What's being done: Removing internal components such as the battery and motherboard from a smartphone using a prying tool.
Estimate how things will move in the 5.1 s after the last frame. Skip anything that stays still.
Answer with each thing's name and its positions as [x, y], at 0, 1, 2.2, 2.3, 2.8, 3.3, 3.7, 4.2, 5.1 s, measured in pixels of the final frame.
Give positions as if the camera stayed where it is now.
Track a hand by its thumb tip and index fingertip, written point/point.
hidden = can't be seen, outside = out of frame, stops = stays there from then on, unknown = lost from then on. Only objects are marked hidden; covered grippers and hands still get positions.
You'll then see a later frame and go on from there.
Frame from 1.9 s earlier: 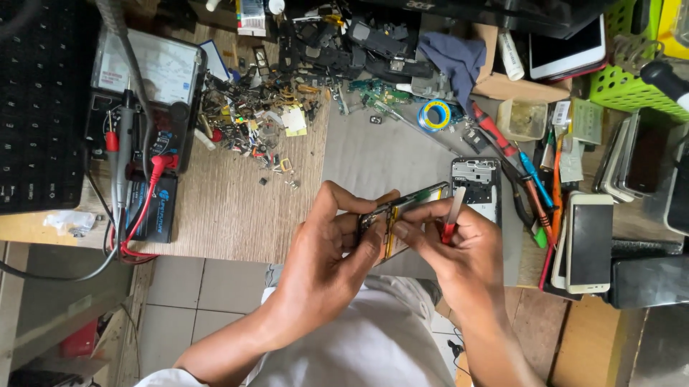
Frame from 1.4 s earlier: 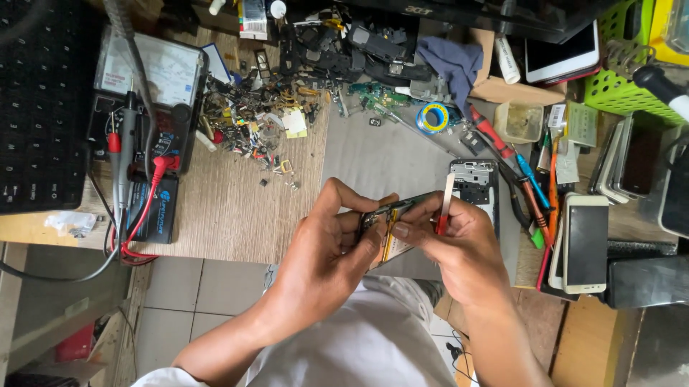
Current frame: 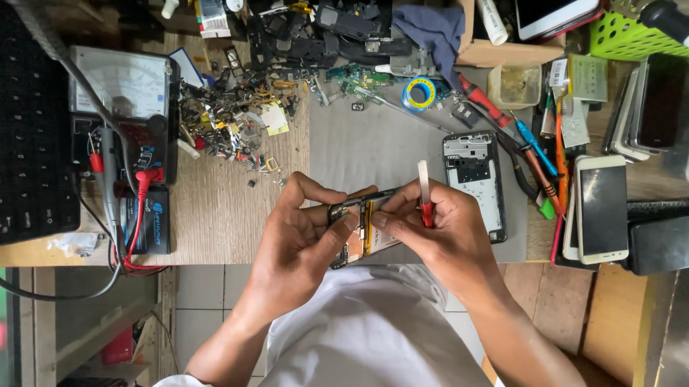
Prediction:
opened smartphone with exposed battery: [375, 226] [376, 222] [384, 224] [383, 224] [382, 224] [386, 222] [367, 230] [372, 208] [286, 202]
metal prying tool with red grip: [426, 209] [425, 216] [471, 224] [470, 224] [472, 229] [473, 224] [443, 228] [446, 216] [398, 206]
left hand: [353, 217]/[335, 210] [360, 234]/[346, 221] [342, 241]/[321, 224] [346, 242]/[321, 224] [349, 231]/[319, 216] [349, 232]/[324, 207] [336, 224]/[313, 199] [382, 206]/[362, 176] [272, 157]/[255, 130]
right hand: [374, 218]/[384, 216] [368, 228]/[391, 232] [408, 218]/[432, 176] [407, 219]/[434, 178] [407, 221]/[434, 190] [410, 220]/[437, 188] [387, 231]/[413, 201] [398, 209]/[399, 186] [420, 228]/[407, 213]

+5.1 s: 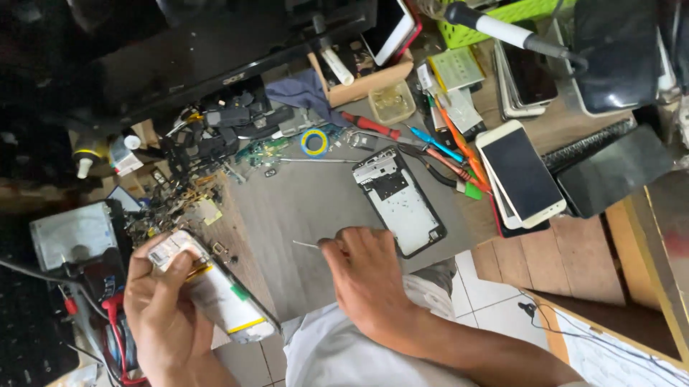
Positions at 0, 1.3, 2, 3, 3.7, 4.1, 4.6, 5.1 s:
opened smartphone with exposed battery: [213, 288] [286, 275] [286, 283] [290, 275] [290, 274] [287, 272] [294, 267] [294, 266]
metal prying tool with red grip: [321, 247] hidden [325, 227] stops
silver and black motherboard cover plate: [376, 168] [338, 236] [328, 248] [333, 248] [329, 248] stops
left hand: [181, 259]/[164, 241] [321, 275]/[279, 229] [323, 289]/[277, 251] [317, 281]/[288, 255] [315, 276]/[291, 253] [318, 270]/[298, 246] [321, 266]/[301, 246] [321, 264]/[299, 241]
right hand: [349, 258]/[329, 251] [340, 235]/[336, 225] [331, 253]/[318, 238] [343, 272]/[312, 235] [351, 267]/[313, 235] [345, 246]/[316, 224] [372, 268]/[343, 255] [367, 271]/[348, 271]

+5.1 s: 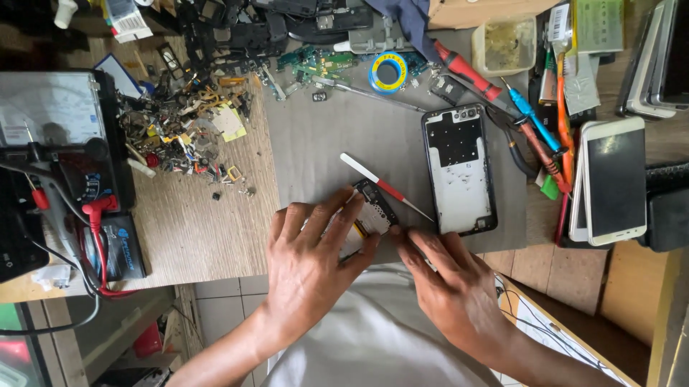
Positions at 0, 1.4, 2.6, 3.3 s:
opened smartphone with exposed battery: [344, 223] [346, 219] [368, 210] [366, 209]
metal prying tool with red grip: [388, 188] [388, 188] [556, 166] [525, 164]
silver and black motherboard cover plate: [375, 207] [376, 206] [411, 210] [408, 209]
left hand: [374, 229]/[360, 197] [381, 230]/[364, 198] [404, 246]/[403, 196] [404, 234]/[400, 200]
right hand: [421, 249]/[400, 244] [417, 239]/[394, 208] [569, 177]/[564, 148] [569, 138]/[577, 125]

